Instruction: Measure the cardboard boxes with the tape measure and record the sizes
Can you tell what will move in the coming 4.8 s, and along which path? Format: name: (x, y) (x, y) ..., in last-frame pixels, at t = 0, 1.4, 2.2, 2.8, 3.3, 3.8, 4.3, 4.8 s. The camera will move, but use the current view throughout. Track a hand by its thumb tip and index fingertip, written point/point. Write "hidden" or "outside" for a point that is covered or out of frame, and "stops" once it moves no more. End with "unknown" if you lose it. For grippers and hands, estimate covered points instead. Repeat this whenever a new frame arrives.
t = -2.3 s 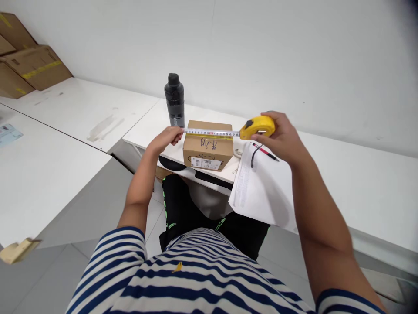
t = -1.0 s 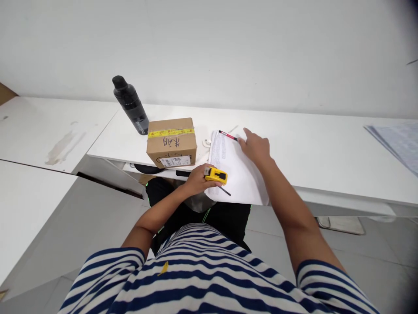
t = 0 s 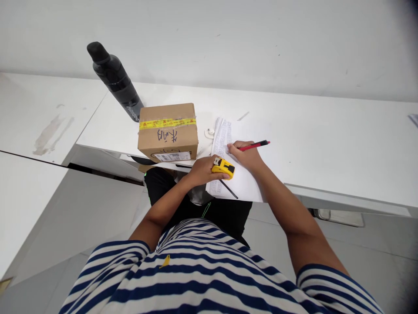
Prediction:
yellow tape measure: (223, 167) (224, 167) (223, 168) (225, 169) (203, 194) (203, 191) (195, 196) (187, 210)
red and black pen: (251, 147) (252, 148) (253, 146) (237, 140) (217, 157) stops
left hand: (231, 177)/(223, 163) (231, 176)/(222, 164) (230, 177)/(223, 163) (230, 179)/(222, 162) (204, 198)/(191, 188) (206, 197)/(196, 187) (198, 209)/(190, 183) (193, 217)/(189, 188)
right hand: (225, 145)/(234, 154) (227, 144)/(235, 155) (229, 143)/(237, 153) (241, 138)/(247, 127) (229, 206)/(205, 174) (208, 210)/(202, 165) (197, 219)/(190, 180) (184, 232)/(183, 195)

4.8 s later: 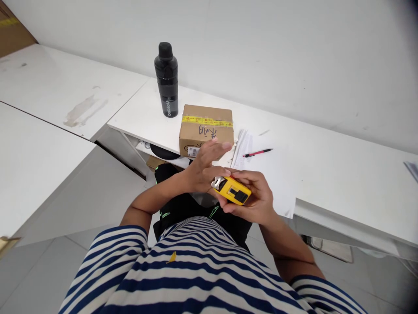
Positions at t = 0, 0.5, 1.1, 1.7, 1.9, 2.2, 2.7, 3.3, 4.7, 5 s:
yellow tape measure: (232, 190) (236, 176) (258, 154) (268, 124) (266, 124) (259, 121) (259, 125) (265, 123) (255, 123) (256, 123)
left hand: (223, 203)/(229, 174) (230, 193)/(228, 157) (190, 150)/(176, 147) (181, 124)/(178, 116) (176, 121)/(181, 112) (172, 124)/(181, 113) (158, 109)/(183, 107) (188, 89)/(210, 111) (191, 91)/(209, 115) (179, 93)/(208, 111)
right hand: (222, 210)/(233, 175) (223, 188)/(237, 166) (250, 163)/(246, 146) (264, 138)/(258, 126) (264, 136)/(256, 125) (259, 132)/(250, 123) (259, 136)/(251, 126) (265, 133)/(256, 124) (254, 136)/(247, 125) (255, 136)/(248, 126)

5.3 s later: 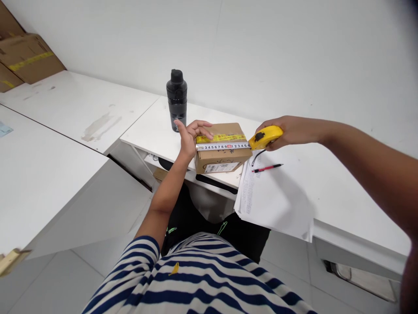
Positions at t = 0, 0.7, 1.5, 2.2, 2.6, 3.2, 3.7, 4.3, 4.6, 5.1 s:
yellow tape measure: (266, 137) (273, 131) (274, 128) (272, 132) (269, 134) (268, 133) (295, 130) (274, 141) (271, 140) (267, 137)
left hand: (175, 120)/(211, 128) (184, 122)/(209, 127) (182, 118)/(209, 125) (195, 123)/(209, 128) (211, 126)/(210, 132) (207, 124)/(210, 131) (201, 132)/(194, 122) (214, 142)/(206, 127) stops
right hand: (267, 148)/(258, 140) (274, 144)/(263, 134) (273, 141)/(263, 129) (273, 144)/(262, 134) (271, 145)/(260, 136) (270, 144)/(259, 136) (286, 145)/(286, 130) (270, 154)/(268, 143) (265, 152)/(265, 142) (260, 151)/(263, 141)

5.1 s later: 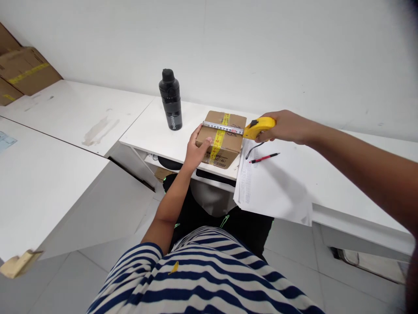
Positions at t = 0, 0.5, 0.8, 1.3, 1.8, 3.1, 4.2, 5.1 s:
yellow tape measure: (259, 127) (271, 146) (278, 152) (260, 158) (290, 122) (284, 128) (249, 193) (256, 183)
small cardboard box with yellow tape: (221, 139) (221, 141) (222, 146) (219, 179) (233, 138) stops
red and black pen: (265, 158) (265, 158) (265, 158) (265, 158) (265, 158) (265, 158) (265, 158) (290, 160)
left hand: (210, 137)/(203, 124) (203, 134)/(201, 125) (198, 136)/(201, 127) (191, 149)/(188, 147) (194, 132)/(192, 129) (221, 129)/(204, 144) (258, 208)/(254, 193) (264, 196)/(259, 179)
right hand: (253, 141)/(256, 132) (266, 154)/(272, 143) (276, 160)/(285, 152) (266, 154)/(252, 161) (285, 119)/(287, 121) (272, 142)/(284, 123) (277, 195)/(262, 176) (262, 153)/(263, 164)

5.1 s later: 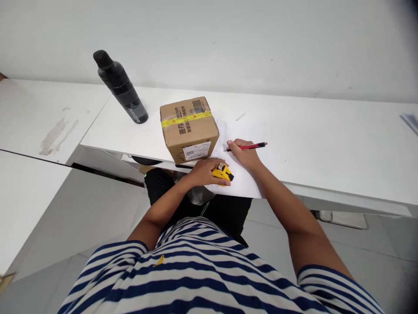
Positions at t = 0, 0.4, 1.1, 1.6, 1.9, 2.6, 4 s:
yellow tape measure: (223, 173) (223, 173) (223, 173) (223, 174) (222, 173) (222, 175) (214, 176)
left hand: (230, 186)/(227, 167) (230, 186)/(227, 168) (231, 186)/(228, 168) (230, 186)/(228, 168) (230, 186)/(228, 168) (230, 187)/(226, 170) (193, 176)/(186, 177)
right hand: (225, 141)/(229, 152) (224, 144)/(231, 154) (228, 144)/(233, 154) (227, 143)/(232, 154) (227, 144)/(233, 154) (230, 142)/(230, 151) (214, 183)/(207, 170)

